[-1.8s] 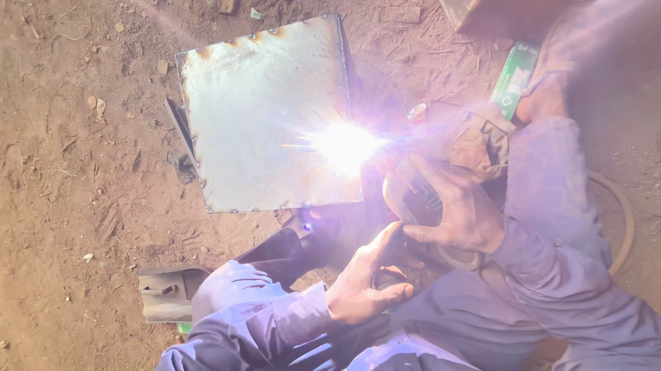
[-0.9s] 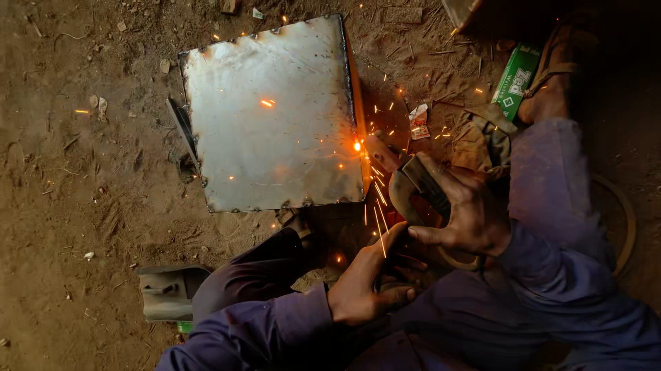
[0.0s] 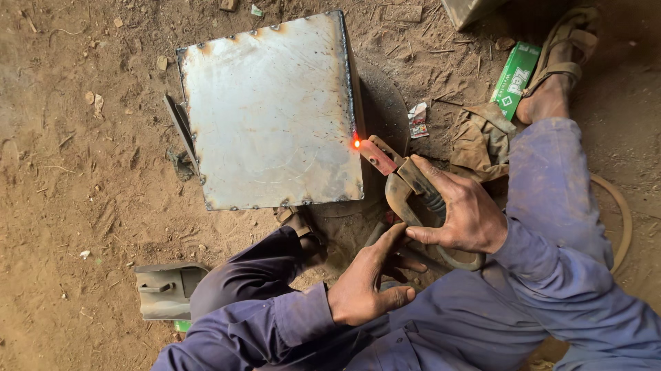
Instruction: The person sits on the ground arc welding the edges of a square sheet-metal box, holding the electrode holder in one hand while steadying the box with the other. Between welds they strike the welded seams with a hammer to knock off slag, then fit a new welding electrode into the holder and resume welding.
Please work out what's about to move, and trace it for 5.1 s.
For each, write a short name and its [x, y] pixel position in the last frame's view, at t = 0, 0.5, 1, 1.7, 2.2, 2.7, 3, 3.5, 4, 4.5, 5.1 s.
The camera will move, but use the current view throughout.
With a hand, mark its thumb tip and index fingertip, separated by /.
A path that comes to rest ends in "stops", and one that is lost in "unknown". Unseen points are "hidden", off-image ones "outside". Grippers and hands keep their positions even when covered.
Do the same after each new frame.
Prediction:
right hand: [411, 235]/[417, 154] [412, 235]/[413, 157] [412, 234]/[413, 168] [412, 237]/[419, 157] [416, 237]/[416, 157] [416, 235]/[417, 157] [414, 227]/[414, 177] [418, 235]/[425, 154] [417, 237]/[419, 157] [415, 239]/[416, 159] [430, 205]/[438, 132]

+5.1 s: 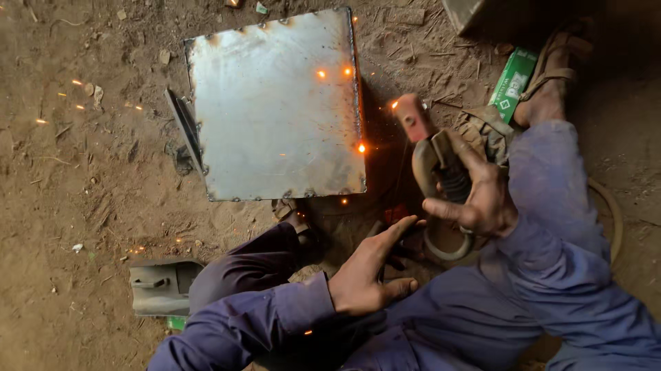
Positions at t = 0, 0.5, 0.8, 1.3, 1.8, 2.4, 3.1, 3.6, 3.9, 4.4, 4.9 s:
electrode holder with red jaws: [435, 153] hidden [446, 171] [446, 199] [431, 218] [462, 231] stops
metal hammer: [403, 251] [403, 251] [403, 251] [403, 251] [403, 251] [403, 251] [383, 222] [427, 171] [408, 162] [384, 154] [423, 186]
left hand: [412, 286]/[413, 215] [383, 262]/[397, 236] [388, 255]/[404, 230] [416, 205]/[422, 187] [410, 210]/[414, 192] [362, 257]/[382, 222] [277, 124]/[250, 85] [292, 127]/[243, 78] [294, 124]/[244, 78] [283, 115]/[245, 79] [285, 115]/[250, 81]
right hand: [428, 205]/[438, 133] [437, 154]/[455, 104] [422, 142]/[460, 101] [450, 118]/[478, 87] [439, 184]/[469, 136] [417, 209]/[423, 204] [374, 215]/[388, 203] [440, 157]/[433, 157] [429, 138]/[427, 142] [399, 135]/[408, 132] [419, 154]/[421, 145]

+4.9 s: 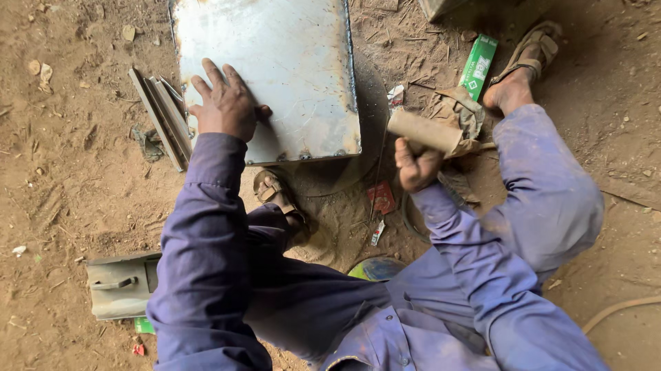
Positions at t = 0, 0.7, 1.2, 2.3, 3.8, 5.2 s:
metal hammer: [423, 136] [416, 156] [370, 153] [377, 157] [355, 219] [357, 221]
left hand: [261, 100]/[223, 64] [265, 95]/[226, 59] [257, 95]/[231, 59] [292, 130]/[293, 88] [319, 156]/[303, 82] [329, 140]/[303, 80]
right hand: [396, 137]/[397, 130] [400, 161]/[406, 150] [374, 166]/[379, 156] [351, 164]/[354, 162] [346, 227]/[343, 219] [343, 231]/[345, 224]

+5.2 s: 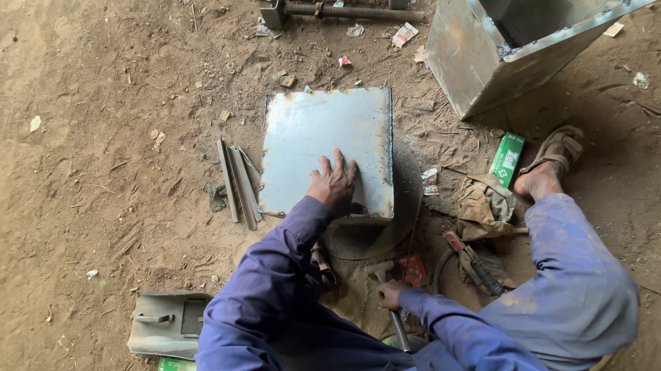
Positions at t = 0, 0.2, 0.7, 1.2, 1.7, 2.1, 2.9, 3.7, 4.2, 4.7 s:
metal hammer: [387, 289] [386, 289] [388, 289] [387, 290] [387, 290] [388, 290] [400, 292] hidden hidden [411, 301]
left hand: [367, 211]/[351, 159] [366, 213]/[351, 160] [367, 212]/[351, 159] [367, 211]/[350, 159] [367, 212]/[350, 159] [367, 211]/[350, 160] [309, 155]/[277, 122] [357, 297]/[352, 293] [336, 334]/[332, 335] [335, 324]/[336, 325]
right hand: [373, 305]/[376, 299] [365, 297]/[367, 291] [374, 304]/[375, 296] [372, 304]/[374, 297] [373, 305]/[375, 299] [374, 305]/[375, 300] [380, 300]/[375, 280] [418, 289]/[412, 268] [421, 282]/[417, 263] [394, 296]/[392, 279]

